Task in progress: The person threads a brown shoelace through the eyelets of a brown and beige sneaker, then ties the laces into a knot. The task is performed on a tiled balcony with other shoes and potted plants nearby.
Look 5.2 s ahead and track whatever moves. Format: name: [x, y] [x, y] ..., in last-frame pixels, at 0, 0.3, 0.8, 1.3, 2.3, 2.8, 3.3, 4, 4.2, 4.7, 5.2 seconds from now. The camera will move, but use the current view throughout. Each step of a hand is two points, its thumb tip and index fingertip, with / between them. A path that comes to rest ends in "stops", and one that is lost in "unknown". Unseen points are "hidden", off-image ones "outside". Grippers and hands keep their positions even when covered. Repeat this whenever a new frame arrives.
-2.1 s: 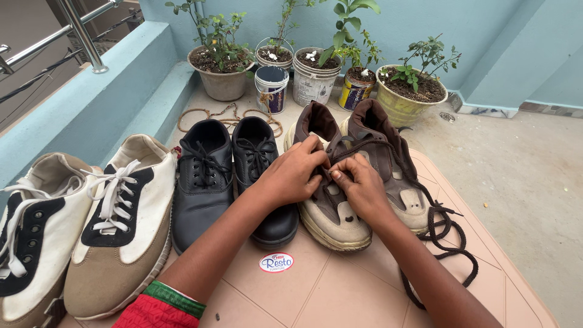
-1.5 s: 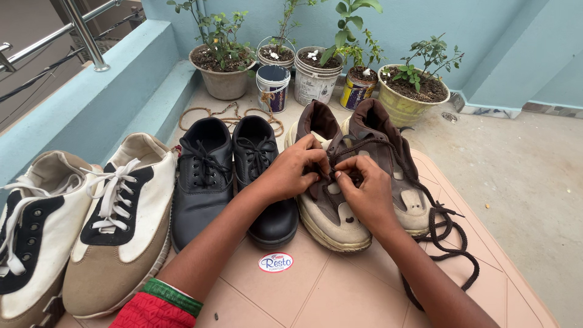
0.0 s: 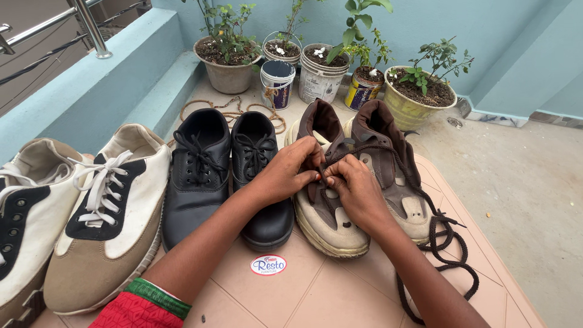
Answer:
brown and beige sneaker: [324, 187] [324, 187] [326, 186] [324, 187] [326, 189] [327, 189] [330, 189] [327, 179] [327, 178] [326, 173] [326, 170]
left hand: [317, 176]/[315, 161] [315, 177]/[318, 168] [315, 179]/[317, 164] [315, 184]/[326, 163] [314, 184]/[324, 172] [318, 183]/[325, 176] [315, 181]/[317, 178] [306, 183]/[304, 179] [301, 183]/[303, 180] [310, 182]/[304, 180] [307, 184]/[303, 186]
right hand: [327, 180]/[329, 178] [327, 175]/[331, 177] [333, 183]/[332, 174] [328, 183]/[329, 179] [339, 179]/[339, 174] [339, 178]/[339, 172] [341, 184]/[342, 176] [329, 178]/[329, 171] [329, 183]/[328, 176] [332, 179]/[332, 171] [328, 180]/[328, 171]

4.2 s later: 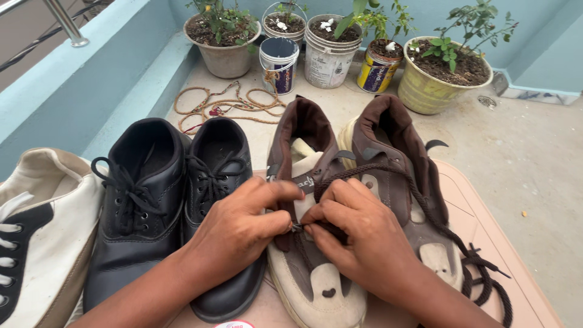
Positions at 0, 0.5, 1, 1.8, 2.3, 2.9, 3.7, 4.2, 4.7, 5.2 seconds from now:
brown and beige sneaker: [310, 223] [308, 215] [309, 209] [307, 209] [306, 209] [305, 207] [308, 210] [307, 211] [317, 218] [321, 234]
brown shoelace: [346, 173] [344, 171] [346, 172] [343, 174] [341, 174] [342, 174] [340, 174] [340, 175] [351, 182] [347, 195]
left hand: [275, 229]/[276, 228] [287, 227]/[278, 226] [283, 229]/[275, 236] [282, 233]/[290, 226] [280, 233]/[288, 227] [272, 232]/[285, 229] [284, 221]/[300, 199] [282, 220]/[292, 211] [298, 222]/[301, 212] [303, 250]/[295, 234]
right hand: [313, 231]/[311, 222] [317, 225]/[317, 214] [312, 225]/[312, 214] [309, 227]/[311, 216] [313, 223]/[310, 213] [314, 232]/[305, 218] [317, 225]/[317, 214] [314, 226]/[312, 215] [318, 225]/[317, 218] [324, 235]/[329, 227]

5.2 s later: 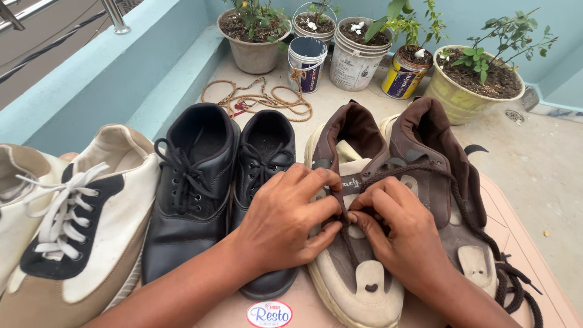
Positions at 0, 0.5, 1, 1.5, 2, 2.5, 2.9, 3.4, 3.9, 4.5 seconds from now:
brown and beige sneaker: [353, 214] [354, 254] [351, 283] [350, 285] [339, 288] [335, 318] [332, 296] [341, 301] [342, 308] [339, 308]
brown shoelace: [379, 178] [369, 188] [374, 181] [372, 179] [369, 180] [352, 218] [331, 207] [357, 242] [358, 225] [294, 204]
left hand: [337, 228]/[329, 213] [335, 232]/[332, 219] [329, 222]/[326, 214] [330, 221]/[316, 212] [331, 241]/[338, 213] [338, 219]/[334, 206] [318, 182]/[322, 174] [336, 232]/[339, 203] [328, 203]/[336, 197] [307, 161]/[319, 163]
right hand: [355, 217]/[360, 208] [354, 226]/[354, 214] [338, 236]/[340, 213] [336, 229]/[340, 213] [343, 231]/[343, 219] [339, 235]/[346, 214] [335, 227]/[346, 221] [360, 212]/[355, 207] [345, 230]/[355, 191] [388, 209]/[362, 181]

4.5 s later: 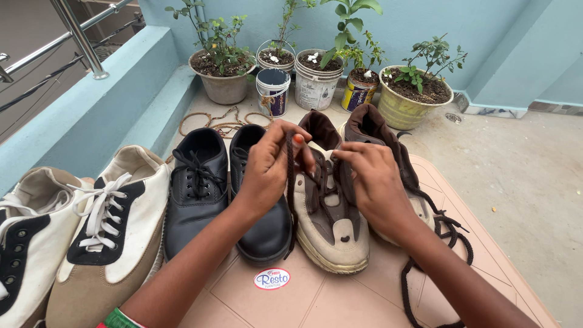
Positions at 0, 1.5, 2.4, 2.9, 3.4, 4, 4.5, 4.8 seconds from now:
brown shoelace: [291, 173] [332, 189] [357, 148] [358, 103] [452, 179] [332, 168] [319, 184] [318, 183]
left hand: [300, 138]/[308, 140] [279, 213]/[307, 190] [374, 157]/[379, 116] [321, 98]/[324, 99] [403, 250]/[413, 224] [328, 177]/[327, 159] [313, 178]/[316, 170] [312, 180]/[310, 175]
right hand: [358, 175]/[338, 155] [378, 167]/[375, 158] [368, 144]/[363, 136] [412, 111]/[412, 95] [519, 68]/[519, 81] [340, 146]/[337, 143] [333, 176]/[332, 168] [329, 182]/[327, 173]

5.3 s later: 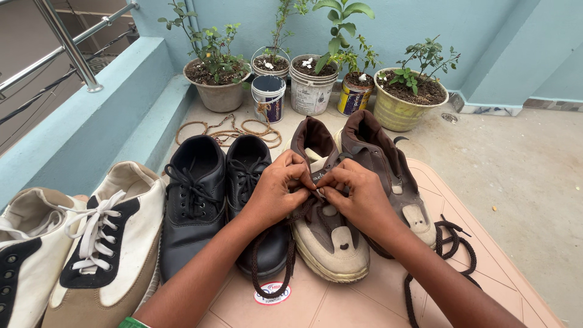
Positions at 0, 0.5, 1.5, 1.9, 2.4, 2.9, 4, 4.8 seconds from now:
brown and beige sneaker: [326, 203] [323, 203] [317, 203] stops
left hand: [309, 190]/[306, 186] [309, 191]/[305, 182] [310, 199]/[307, 195] [312, 199]/[307, 191] [313, 197]/[310, 190] [312, 192]/[308, 187] [312, 179]/[308, 172] [313, 185]/[313, 177]
right hand: [325, 192]/[321, 182] [324, 191]/[319, 183] [324, 189]/[325, 185] [324, 187]/[327, 187] [327, 193]/[326, 177] [327, 184]/[330, 173] [320, 189]/[322, 178] [326, 194]/[324, 174]

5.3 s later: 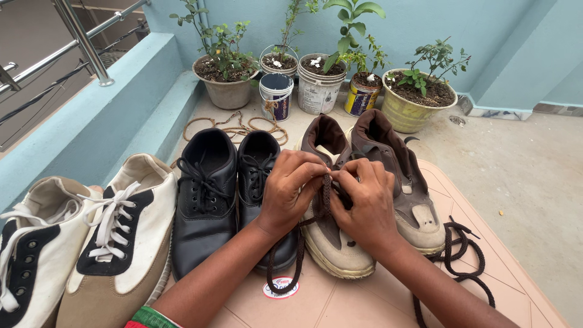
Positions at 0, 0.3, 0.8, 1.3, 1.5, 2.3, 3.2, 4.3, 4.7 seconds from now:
brown shoelace: [327, 191] [328, 192] [348, 168] [317, 199] [319, 195] [313, 202] [285, 205] [379, 178] [381, 169]
left hand: [324, 178]/[325, 171] [324, 189]/[326, 167] [325, 179]/[324, 171] [326, 180]/[322, 165] [328, 188]/[326, 170] [308, 160]/[303, 160] [277, 147]/[273, 135] [304, 158]/[319, 140] [343, 169]/[346, 157]
right hand: [331, 193]/[333, 176] [336, 185]/[332, 178] [347, 171]/[344, 154] [332, 183]/[330, 175] [338, 177]/[335, 171] [340, 182]/[332, 167] [333, 214]/[322, 198] [366, 155]/[359, 144] [375, 145]/[365, 142]

